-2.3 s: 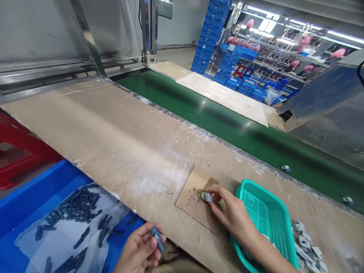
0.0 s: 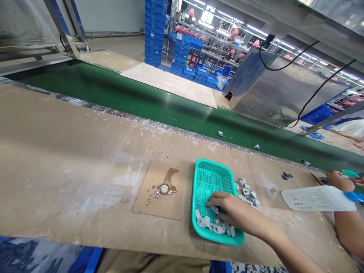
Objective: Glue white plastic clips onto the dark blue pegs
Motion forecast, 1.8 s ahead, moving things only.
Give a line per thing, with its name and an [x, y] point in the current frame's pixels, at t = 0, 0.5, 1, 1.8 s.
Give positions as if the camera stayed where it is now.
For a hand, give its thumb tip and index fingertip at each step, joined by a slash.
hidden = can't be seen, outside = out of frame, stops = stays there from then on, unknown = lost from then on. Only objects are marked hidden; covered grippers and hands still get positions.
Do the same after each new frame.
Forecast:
white plastic clip: [214, 209] [209, 200] [188, 200] [161, 195]
dark blue peg: hidden hidden outside [111, 259]
right hand: [223, 212]/[208, 209] [212, 202]/[205, 202] [190, 203]/[183, 198] [166, 196]/[161, 190]

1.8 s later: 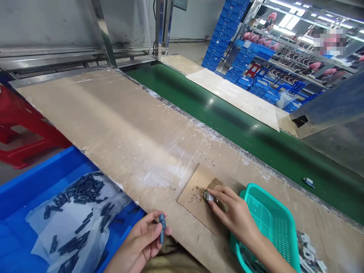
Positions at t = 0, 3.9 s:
white plastic clip: [209, 197] outside
dark blue peg: [162, 227] outside

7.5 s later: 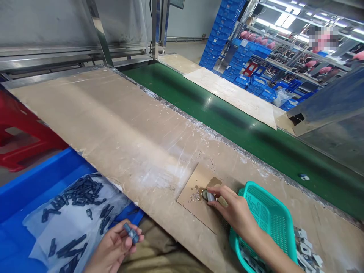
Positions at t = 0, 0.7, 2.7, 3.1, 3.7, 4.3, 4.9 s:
white plastic clip: [210, 196] [215, 236] [314, 179] stops
dark blue peg: hidden [201, 222] [312, 176] stops
white plastic clip: hidden hidden [261, 236] [263, 211] [210, 195] [211, 198] [219, 237]
dark blue peg: hidden hidden hidden hidden hidden [166, 232] [200, 222]
right hand: [211, 199]/[208, 193] [214, 243]/[216, 224] [242, 237]/[239, 232] [245, 216]/[246, 207] [213, 200]/[211, 192] [212, 201]/[210, 193] [222, 244]/[231, 230]

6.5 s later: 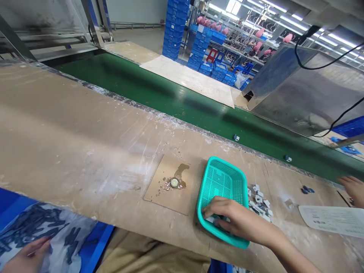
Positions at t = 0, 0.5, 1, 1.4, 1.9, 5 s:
white plastic clip: [209, 218] [208, 197] [187, 193] [158, 189] [155, 190] [235, 147]
dark blue peg: hidden hidden [31, 257] [45, 266] [80, 254] [233, 145]
right hand: [218, 222]/[205, 224] [209, 201]/[203, 197] [202, 193]/[197, 190] [179, 188]/[175, 184] [179, 189]/[176, 186] [190, 186]/[186, 179]

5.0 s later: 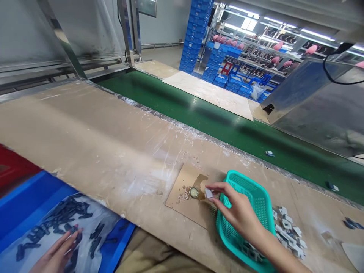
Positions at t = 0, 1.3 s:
white plastic clip: [209, 193] [189, 230]
dark blue peg: [72, 229] [181, 226]
left hand: [79, 235]/[75, 233] [180, 224]/[180, 218]
right hand: [213, 196]/[209, 188] [197, 238]/[199, 225]

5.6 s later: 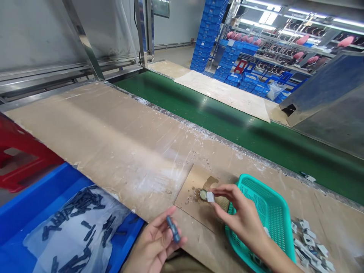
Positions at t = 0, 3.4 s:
white plastic clip: [210, 196] [293, 165]
dark blue peg: [173, 229] [290, 162]
left hand: [176, 228]/[173, 210] [154, 228]/[150, 217]

